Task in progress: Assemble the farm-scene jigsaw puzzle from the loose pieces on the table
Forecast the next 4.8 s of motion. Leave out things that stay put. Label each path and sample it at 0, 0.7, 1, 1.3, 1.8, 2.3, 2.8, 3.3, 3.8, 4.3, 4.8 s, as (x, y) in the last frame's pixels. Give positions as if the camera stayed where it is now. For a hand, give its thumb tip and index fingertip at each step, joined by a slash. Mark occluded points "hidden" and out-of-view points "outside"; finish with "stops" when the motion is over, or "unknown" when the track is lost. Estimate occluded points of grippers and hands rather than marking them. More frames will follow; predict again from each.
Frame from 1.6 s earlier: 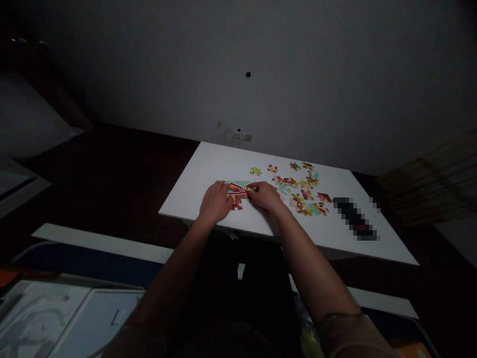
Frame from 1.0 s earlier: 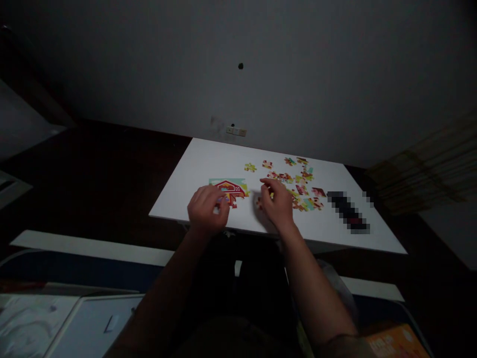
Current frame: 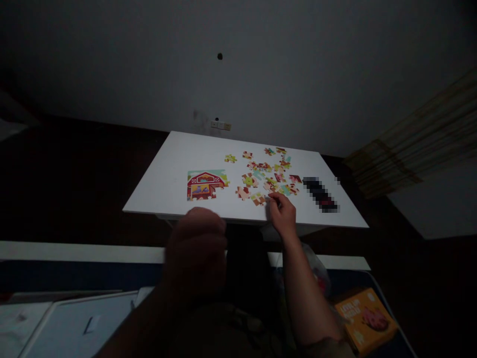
red barn door puzzle piece: hidden hidden hidden hidden (265, 165) (260, 165) (222, 185) stops
left hand: (213, 209)/(214, 218) (214, 180)/(210, 168) (213, 181)/(210, 168) (213, 181)/(210, 168) (208, 178)/(208, 169) (204, 179)/(207, 171) (204, 179)/(205, 171) (204, 180)/(205, 171) (190, 173)/(197, 166) (194, 176)/(193, 168) (190, 176)/(191, 169)
right hand: (274, 201)/(269, 196) (275, 200)/(269, 200) (274, 205)/(267, 203) (272, 207)/(265, 207) (270, 169)/(267, 162) (262, 164)/(259, 163) (227, 183)/(221, 182) (224, 187)/(221, 187) (268, 188)/(262, 183) (299, 192)/(292, 194) (308, 195)/(303, 198)

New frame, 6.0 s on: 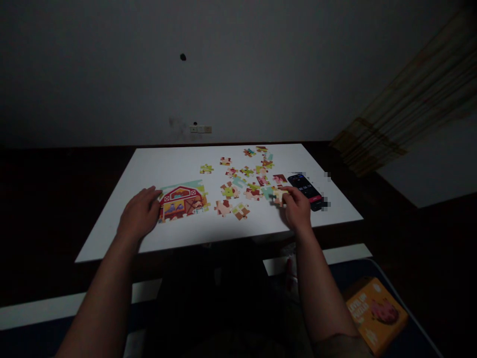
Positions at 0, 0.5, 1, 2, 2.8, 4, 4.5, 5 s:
teal farmer puzzle piece: (250, 153) (250, 153) (250, 153) (250, 153) (250, 153) (246, 157) (243, 161) hidden
yellow-green patterned puzzle piece: (279, 197) (269, 204) (269, 210) stops
right hand: (287, 194)/(281, 190) (275, 198)/(274, 194) (266, 201)/(263, 190) (275, 200)/(266, 197) (289, 199)/(284, 198) (243, 158)/(247, 154) (242, 166)/(243, 163) unknown

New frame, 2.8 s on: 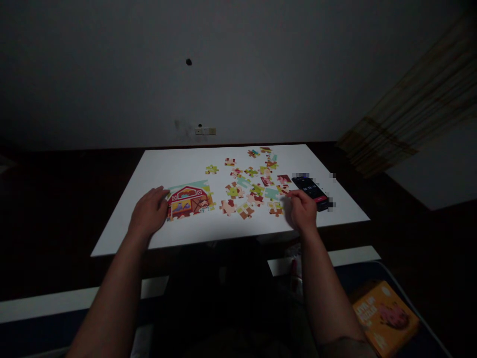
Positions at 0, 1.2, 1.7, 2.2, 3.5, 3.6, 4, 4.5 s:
teal farmer puzzle piece: (253, 153) (248, 158) (244, 163) hidden (193, 220) (193, 219) (194, 219) (197, 216)
right hand: (293, 199)/(288, 198) (248, 158)/(252, 155) (247, 166)/(248, 164) unknown

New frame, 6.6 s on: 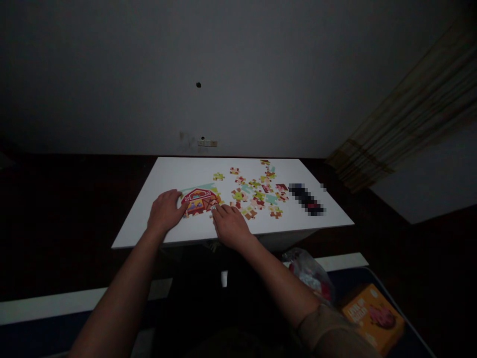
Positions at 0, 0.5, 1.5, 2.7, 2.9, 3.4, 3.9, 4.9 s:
right hand: (216, 220)/(213, 211) (216, 221)/(211, 211) (215, 223)/(211, 217) (221, 224)/(218, 210) (254, 202)/(249, 198) (261, 207)/(263, 197) (276, 203)/(270, 200) (265, 206)/(262, 207)

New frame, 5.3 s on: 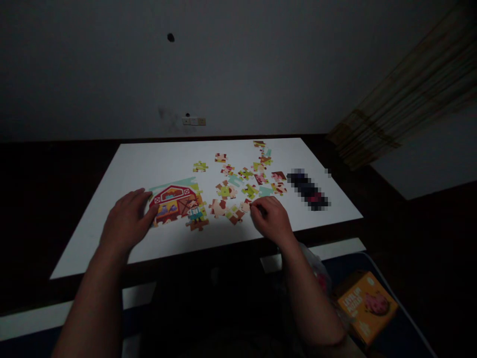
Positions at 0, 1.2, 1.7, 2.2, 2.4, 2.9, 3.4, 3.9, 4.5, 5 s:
green and brown puzzle piece: (265, 161) (267, 161) (267, 161) (185, 225) (181, 226) (174, 234) stops
left hand: (157, 205)/(152, 194) (153, 207)/(151, 195) (150, 209)/(149, 196) (148, 210)/(148, 198) (149, 211)/(148, 198) (148, 210)/(147, 198) (149, 210)/(147, 198) stops
right hand: (255, 208)/(252, 208) (269, 168)/(267, 163) (267, 164)/(270, 160) (188, 223)/(185, 209) (182, 227)/(178, 213) (178, 239)/(169, 226) (175, 241)/(176, 229) (177, 247)/(173, 231) (175, 268)/(169, 238) (185, 272)/(176, 248)

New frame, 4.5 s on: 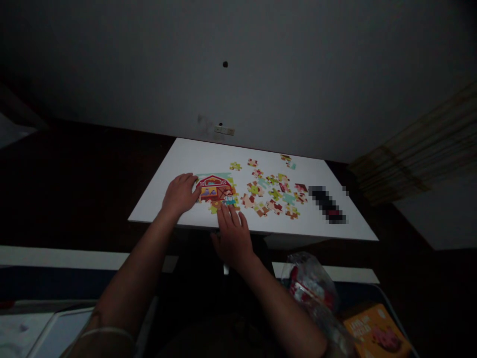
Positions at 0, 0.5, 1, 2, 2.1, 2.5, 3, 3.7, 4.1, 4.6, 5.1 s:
left hand: (200, 186)/(199, 178) (202, 185)/(199, 178) (202, 186)/(199, 177) (201, 183)/(199, 176) (200, 183)/(199, 176) (200, 183)/(200, 176) (201, 184)/(200, 176) (189, 186)/(197, 177) (191, 185)/(197, 178) stops
right hand: (215, 234)/(216, 210) (223, 239)/(220, 217) (282, 212)/(277, 205) (306, 217)/(297, 217) (310, 219)/(302, 219) (319, 222)/(313, 221) (317, 221)/(312, 220) unknown

